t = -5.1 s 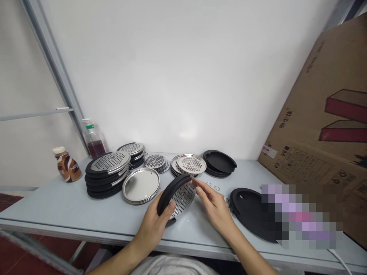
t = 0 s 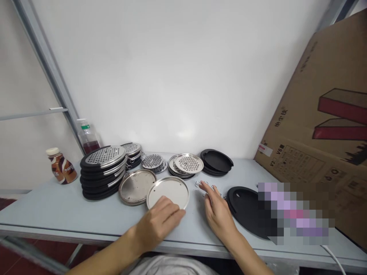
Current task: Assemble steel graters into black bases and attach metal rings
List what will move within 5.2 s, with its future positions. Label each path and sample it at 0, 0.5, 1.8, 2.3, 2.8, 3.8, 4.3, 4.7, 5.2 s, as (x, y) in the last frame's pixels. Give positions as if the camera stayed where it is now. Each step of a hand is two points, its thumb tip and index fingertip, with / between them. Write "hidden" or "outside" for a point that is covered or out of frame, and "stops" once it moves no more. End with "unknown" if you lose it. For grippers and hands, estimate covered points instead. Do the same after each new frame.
plain round steel tray: (168, 196) (181, 206) (180, 207) (180, 207) (181, 208) (183, 208) (183, 208) (182, 209) (179, 208)
small perforated steel disc: (153, 160) (153, 160) (156, 159) (155, 159) (172, 177) (180, 202) (181, 205) (181, 206) (178, 206)
left hand: (178, 214)/(185, 212) (190, 235)/(192, 217) (163, 165)/(154, 157) (160, 163)/(154, 160) (172, 191)/(172, 175) (177, 223)/(183, 201) (177, 225)/(185, 207) (177, 227)/(182, 210) (177, 227)/(179, 206)
right hand: (205, 198)/(198, 182) (198, 202)/(190, 194) (197, 204)/(190, 195) (185, 233)/(189, 185) (186, 240)/(191, 183) (186, 239)/(190, 184) (185, 239)/(190, 183) (185, 239)/(190, 184) (184, 237)/(188, 195)

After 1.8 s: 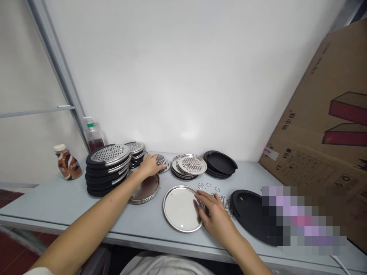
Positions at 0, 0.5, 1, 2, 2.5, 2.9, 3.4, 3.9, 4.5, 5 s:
small perforated steel disc: (159, 159) (158, 159) (175, 178) (183, 203) (184, 205) (183, 206) (181, 206) (182, 206) (180, 208) (180, 209)
left hand: (165, 165)/(157, 157) (163, 163)/(157, 160) (175, 192)/(176, 176) (179, 224)/(186, 202) (180, 226)/(187, 208) (180, 228)/(184, 212) (179, 228)/(182, 207) (181, 227)/(186, 204) (175, 240)/(177, 202) (175, 238)/(177, 206)
right hand: (200, 206)/(193, 197) (187, 234)/(192, 187) (188, 242)/(194, 185) (188, 241)/(193, 186) (187, 241)/(194, 185) (188, 241)/(193, 185) (186, 239)/(190, 196) (187, 238)/(191, 190) (189, 244)/(192, 189) (189, 246)/(190, 197)

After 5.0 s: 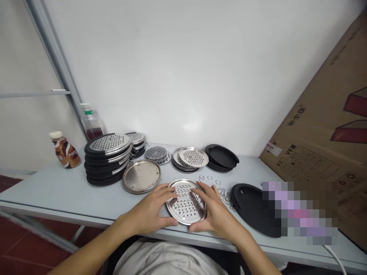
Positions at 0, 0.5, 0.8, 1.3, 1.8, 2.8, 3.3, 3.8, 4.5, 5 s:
plain round steel tray: (186, 202) (187, 202) (187, 202) (186, 202) (185, 200) (187, 218) (187, 218) (187, 218) hidden hidden
perforated steel grater lid: (194, 157) (194, 157) (194, 157) (194, 157) (194, 155) (189, 187) (185, 194) (185, 196) stops
left hand: (176, 227)/(179, 197) (177, 227)/(180, 190) (177, 226)/(180, 194) (185, 167)/(189, 162) (187, 159)/(188, 162) (172, 187)/(170, 175) (176, 208)/(173, 182) (177, 212)/(177, 190) (176, 213)/(174, 186) (179, 220)/(181, 191)
right hand: (190, 235)/(191, 189) (190, 232)/(191, 183) (190, 233)/(190, 186) (190, 232)/(191, 184) (188, 229)/(191, 185) (200, 200)/(207, 175) (194, 222)/(199, 183) (195, 224)/(198, 184) (197, 226)/(197, 188) (198, 221)/(197, 190)

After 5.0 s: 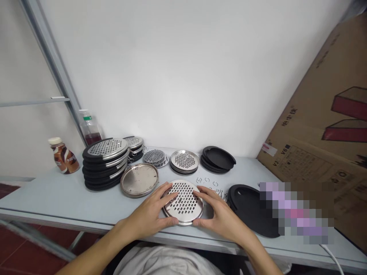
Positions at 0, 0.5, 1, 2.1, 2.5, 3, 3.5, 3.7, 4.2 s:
black round plastic base: (253, 209) (253, 209) (253, 209) (254, 212) (253, 208) (228, 198) (205, 200) (201, 202) (196, 203)
right hand: (195, 223)/(194, 192) (193, 223)/(192, 191) (193, 224)/(192, 192) (251, 190)/(245, 187) (264, 192)/(262, 187) (243, 189)/(236, 178) (218, 190)/(215, 184) (213, 192)/(209, 188) (201, 220)/(205, 187)

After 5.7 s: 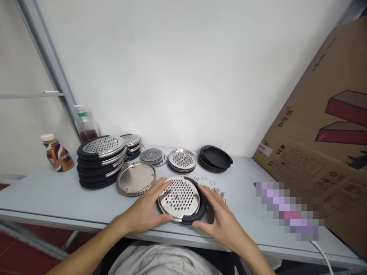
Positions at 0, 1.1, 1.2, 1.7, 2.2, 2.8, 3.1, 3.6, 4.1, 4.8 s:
perforated steel grater lid: (179, 199) (182, 197) (182, 197) (181, 197) (180, 195) (180, 198) (179, 183) hidden hidden hidden
black round plastic base: (193, 202) (190, 202) (190, 203) (187, 205) (184, 204) (184, 208) (190, 193) (184, 197) (180, 200) (180, 202)
left hand: (170, 218)/(170, 181) (173, 216)/(173, 180) (173, 215)/(173, 182) (176, 228)/(173, 183) (168, 215)/(176, 187) (175, 226)/(176, 187) (169, 203)/(164, 172) (162, 189)/(163, 176) (170, 205)/(171, 182) (170, 225)/(177, 190)
right hand: (195, 221)/(199, 186) (190, 220)/(196, 186) (191, 221)/(196, 186) (192, 215)/(198, 184) (197, 208)/(197, 189) (192, 220)/(188, 197) (199, 204)/(196, 193) (199, 202)/(203, 180) (189, 224)/(193, 188) (190, 215)/(193, 191)

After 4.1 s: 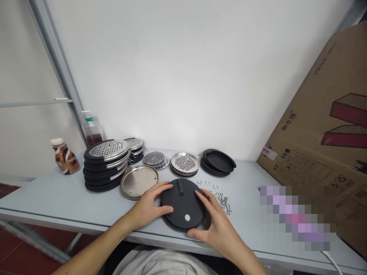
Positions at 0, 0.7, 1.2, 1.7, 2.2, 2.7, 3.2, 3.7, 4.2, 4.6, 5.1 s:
small metal hook clip: hidden hidden hidden hidden hidden hidden hidden (224, 196) (201, 182) (186, 181) (188, 183)
small open metal ring: hidden hidden hidden hidden hidden hidden hidden hidden (189, 185) (181, 181) (183, 184)
left hand: (173, 209)/(174, 186) (173, 229)/(180, 194) (175, 238)/(181, 197) (173, 237)/(182, 199) (203, 205)/(204, 200) (216, 212)/(215, 206) (222, 215)/(220, 206) (219, 214)/(220, 208) (191, 186)/(192, 186) (182, 181)/(183, 177) (183, 184)/(184, 182)
right hand: (193, 229)/(196, 192) (193, 220)/(196, 195) (221, 203)/(215, 202) (226, 208)/(219, 209) (225, 207)/(221, 209) (224, 206)/(223, 211) (228, 199)/(227, 206) (227, 197)/(224, 193) (204, 184)/(203, 185) (190, 182)/(189, 180) (193, 186)/(189, 183)

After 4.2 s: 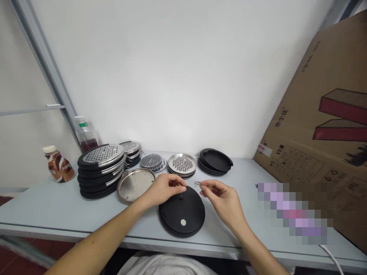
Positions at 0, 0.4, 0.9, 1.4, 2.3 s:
small metal hook clip: (198, 183) (183, 183) (185, 185) (185, 184) (184, 187)
small open metal ring: (186, 187) (178, 184) (179, 186) stops
left hand: (188, 188)/(189, 188) (178, 183)/(179, 180) (180, 186)/(181, 184) stops
right hand: (201, 186)/(200, 186) (186, 184)/(186, 182) (190, 188)/(186, 185) (190, 190)/(185, 185) (188, 192)/(184, 191)

